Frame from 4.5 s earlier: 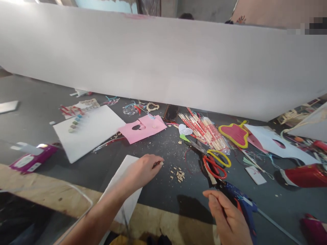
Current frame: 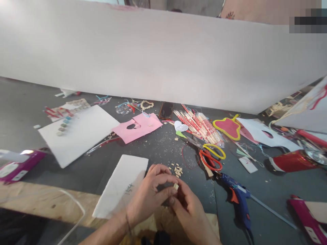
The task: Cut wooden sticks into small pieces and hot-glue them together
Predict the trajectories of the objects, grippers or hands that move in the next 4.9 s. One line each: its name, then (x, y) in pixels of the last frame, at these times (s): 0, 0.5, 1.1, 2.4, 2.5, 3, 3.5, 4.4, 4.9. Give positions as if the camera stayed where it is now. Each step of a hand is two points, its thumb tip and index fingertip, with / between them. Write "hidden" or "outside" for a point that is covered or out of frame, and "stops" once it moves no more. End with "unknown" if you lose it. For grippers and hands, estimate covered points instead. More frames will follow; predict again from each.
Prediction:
small cluster of glued wooden pieces: (176, 186) (161, 170) (161, 172) (179, 187) (178, 186) (169, 179) (162, 172) (162, 172) (139, 177)
left hand: (174, 186)/(179, 185) (160, 170)/(163, 168) (159, 171)/(163, 171) (177, 188)/(180, 188) (176, 187)/(179, 189) (172, 185)/(175, 194) (153, 173)/(147, 185) (162, 171)/(163, 173) (140, 177)/(143, 175)
right hand: (172, 196)/(169, 179) (207, 186)/(201, 186) (187, 195)/(183, 191) (179, 186)/(178, 195) (178, 185)/(178, 195) (178, 188)/(175, 194) (200, 186)/(194, 182) (190, 193)/(185, 187) (195, 195)/(191, 191)

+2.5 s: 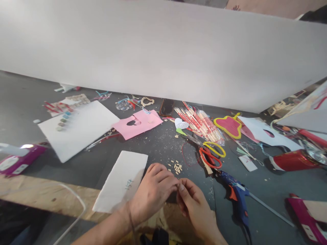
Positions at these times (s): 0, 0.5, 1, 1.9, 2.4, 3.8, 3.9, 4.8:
small cluster of glued wooden pieces: (177, 182) (169, 175) (161, 169) (162, 169) (139, 173) (135, 176) (134, 173) (136, 173)
left hand: (176, 183)/(178, 186) (172, 182)/(175, 190) (152, 170)/(147, 181) (162, 168)/(162, 170) (139, 173)/(143, 172) (136, 176)/(140, 174) (136, 176)/(140, 173) (135, 173)/(139, 170)
right hand: (178, 182)/(177, 191) (177, 185)/(174, 191) (199, 183)/(193, 179) (189, 190)/(184, 184) (194, 192)/(190, 188) (195, 197)/(191, 190) (195, 196)/(191, 189) (190, 195)/(186, 189)

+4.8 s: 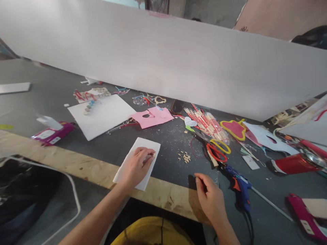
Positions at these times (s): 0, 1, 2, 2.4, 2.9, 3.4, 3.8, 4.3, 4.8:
small cluster of glued wooden pieces: (152, 156) (157, 157) (180, 169) (181, 171) (166, 153) (165, 154) (166, 153) (185, 166) (175, 160)
left hand: (152, 156)/(154, 154) (155, 157)/(159, 158) (179, 169)/(182, 171) (180, 168)/(181, 170) (165, 152)/(166, 154) (160, 152)/(165, 149) (165, 153)/(166, 154) (181, 165)/(185, 166) (174, 159)/(175, 160)
right hand: (198, 180)/(194, 176) (194, 180)/(190, 174) (184, 171)/(179, 169) (185, 175)/(181, 169) (199, 180)/(196, 173) (241, 189)/(241, 187) (204, 181)/(202, 176) (187, 165)/(179, 170) (192, 172)/(190, 183)

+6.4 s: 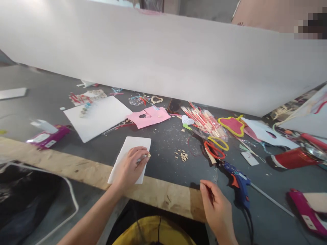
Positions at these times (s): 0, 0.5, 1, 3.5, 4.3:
small cluster of glued wooden pieces: (149, 156) (151, 158) (151, 162) (160, 155) (170, 161)
blue hot glue gun: (240, 181) (240, 181) (240, 181) (261, 197) (225, 188)
left hand: (148, 155)/(150, 154) (148, 160)/(153, 159) (147, 163)/(153, 160) (156, 155)/(163, 153) (170, 163)/(172, 156)
right hand: (202, 186)/(200, 184) (201, 186)/(202, 185) (197, 187)/(197, 184) (243, 201)/(244, 192) (216, 193)/(213, 187)

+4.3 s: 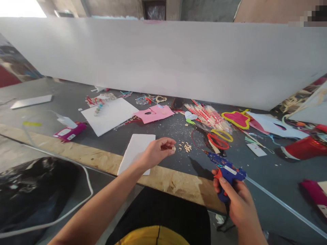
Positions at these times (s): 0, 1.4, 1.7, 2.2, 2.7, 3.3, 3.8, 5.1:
small cluster of glued wooden pieces: (174, 148) (180, 153) (179, 154) (175, 142) (173, 142) hidden hidden hidden
blue hot glue gun: (228, 173) (227, 170) (227, 170) (227, 170) (227, 171) (228, 172) (228, 172) (220, 171)
left hand: (174, 151)/(176, 145) (183, 156)/(181, 154) (183, 157)/(179, 155) (174, 143)/(178, 139) (172, 141)/(175, 142) (178, 142)/(181, 142) (187, 151)/(186, 153) (181, 154)/(184, 157)

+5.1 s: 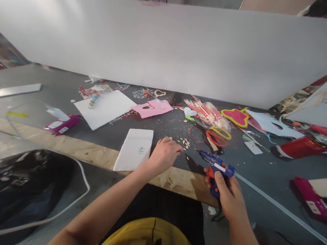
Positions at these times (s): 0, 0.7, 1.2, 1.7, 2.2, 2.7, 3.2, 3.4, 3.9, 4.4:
blue hot glue gun: (218, 168) (228, 171) (210, 185) (204, 183) (206, 185) (206, 185) (206, 186) (206, 186) (207, 187) (231, 171)
left hand: (180, 150)/(182, 154) (188, 153)/(189, 158) (175, 157)/(174, 156) (172, 160)/(172, 157) (175, 164)/(174, 160) (175, 165)/(174, 161) (175, 165)/(173, 162) (175, 165)/(173, 162) (175, 166)/(173, 163) (172, 164)/(173, 163)
right hand: (215, 171)/(208, 169) (224, 174)/(215, 171) (209, 191)/(196, 189) (204, 188)/(192, 189) (206, 189)/(194, 191) (204, 191)/(195, 197) (205, 191)/(195, 198) (205, 193)/(194, 201) (205, 192)/(195, 199) (232, 170)/(225, 181)

